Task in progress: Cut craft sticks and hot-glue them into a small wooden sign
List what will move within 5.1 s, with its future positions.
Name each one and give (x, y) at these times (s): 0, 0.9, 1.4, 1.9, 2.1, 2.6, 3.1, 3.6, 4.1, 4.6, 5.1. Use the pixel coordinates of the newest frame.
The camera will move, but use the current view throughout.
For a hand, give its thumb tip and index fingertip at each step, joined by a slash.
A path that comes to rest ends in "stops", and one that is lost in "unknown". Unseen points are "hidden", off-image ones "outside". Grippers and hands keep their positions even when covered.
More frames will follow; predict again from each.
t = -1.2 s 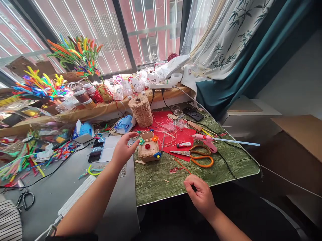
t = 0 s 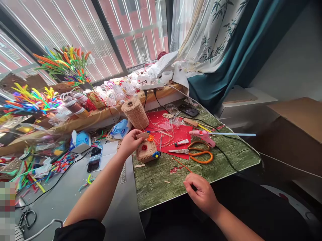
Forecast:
small wooden craft-stick sign: (142, 135) (142, 137) (141, 135) (135, 129) (130, 128) (165, 177) (167, 171) stops
left hand: (145, 138)/(143, 134) (146, 139)/(143, 136) (145, 137)/(143, 137) (139, 130)/(136, 131) (134, 132)/(128, 127) (168, 180)/(164, 173) (153, 172)/(152, 172) (149, 175)/(146, 179) (146, 166)/(128, 144) (141, 161)/(126, 143) (138, 161)/(124, 143)
right hand: (186, 183)/(190, 192) (147, 172)/(146, 153) (147, 170)/(146, 152) (147, 170)/(145, 152) (147, 173)/(145, 156) (168, 175)/(169, 176) (168, 166)/(169, 162) (175, 164)/(176, 166) (194, 168)/(194, 152) (198, 164)/(198, 151) unknown

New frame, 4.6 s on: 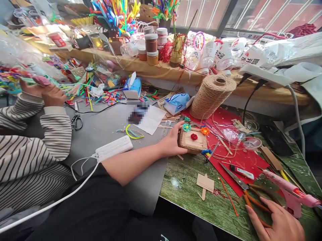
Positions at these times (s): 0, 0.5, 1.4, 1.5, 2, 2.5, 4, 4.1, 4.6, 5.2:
small wooden craft-stick sign: (205, 183) (205, 183) (205, 183) (205, 183) (205, 183) (205, 183) (205, 181) (206, 181) (212, 182) (212, 183)
clear pen with black cap: (212, 152) (212, 152) (212, 152) (212, 152) (212, 154) (271, 216) (260, 208) (254, 199) (274, 226) (261, 215)
orange-handled scissors: (250, 193) (250, 193) (250, 193) (250, 193) (250, 193) (250, 193) (250, 193) (250, 193) (259, 191) (262, 187)
left hand: (188, 153)/(185, 122) (184, 149)/(183, 122) (197, 201)/(208, 199) (198, 198)/(212, 190) (200, 197)/(212, 186) (200, 179)/(201, 180) (200, 207)/(213, 197) (200, 207)/(214, 198) (210, 204)/(218, 186) (223, 188)/(222, 170)

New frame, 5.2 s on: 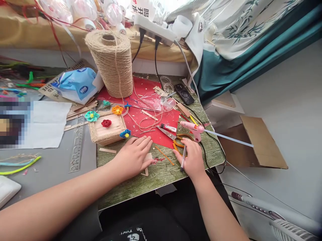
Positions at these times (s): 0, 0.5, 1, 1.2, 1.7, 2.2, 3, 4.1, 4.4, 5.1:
clear pen with black cap: (183, 158) (184, 157) (183, 162) (179, 180) (178, 159) (184, 170) hidden (173, 145) (172, 142) (171, 142)
left hand: (154, 159)/(153, 142) (153, 159)/(153, 144) (153, 162)/(153, 147) (150, 159)/(151, 144) (150, 161)/(151, 149) (151, 160)/(150, 151) (149, 161)/(145, 157) (150, 158)/(152, 153) stops
right hand: (175, 150)/(181, 142) (178, 149)/(184, 142) (176, 152)/(179, 146) (172, 162)/(171, 162) (177, 144)/(175, 145) (171, 151)/(170, 150) unknown

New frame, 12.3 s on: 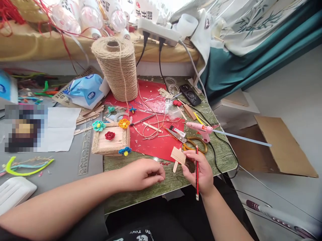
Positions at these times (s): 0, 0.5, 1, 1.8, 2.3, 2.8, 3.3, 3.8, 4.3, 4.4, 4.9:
small wooden craft-stick sign: (178, 156) (166, 163) (159, 167) stops
red pencil: (197, 173) (185, 177) (188, 164) (195, 162) (187, 147) (185, 146) (187, 148) stops
left hand: (161, 172)/(162, 173) (155, 167)/(163, 161) (154, 165)/(159, 153) (154, 165)/(159, 155) (156, 166)/(159, 155) (156, 164)/(161, 155) stops
right hand: (183, 166)/(187, 155) (175, 170)/(173, 161) (177, 158)/(175, 149) (182, 146)/(175, 142) (166, 145)/(167, 149) (164, 146)/(168, 151) (165, 146)/(168, 151) (166, 147)/(169, 150) (167, 147)/(169, 152) stops

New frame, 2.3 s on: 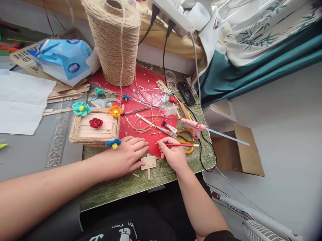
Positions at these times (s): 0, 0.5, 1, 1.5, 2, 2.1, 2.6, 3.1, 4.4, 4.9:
red pencil: (180, 145) (177, 144) (179, 146) (180, 148) (178, 148) (178, 148) (178, 147) (181, 149) (179, 158) (179, 158)
left hand: (145, 162)/(150, 150) (145, 160)/(151, 150) (145, 160)/(151, 150) (145, 160)/(150, 150) (145, 160)/(149, 150) (145, 160)/(149, 150) (145, 159)/(149, 150) (144, 159)/(149, 150) (141, 174)/(141, 174) (140, 174)/(148, 174)
right hand: (159, 141)/(159, 145) (157, 142)/(159, 147) (158, 142)/(159, 147) (159, 144)/(161, 146) (159, 143)/(160, 149) (159, 143)/(160, 148) (158, 144)/(160, 149) (161, 143)/(162, 149) (158, 149)/(158, 147) (157, 151)/(158, 148)

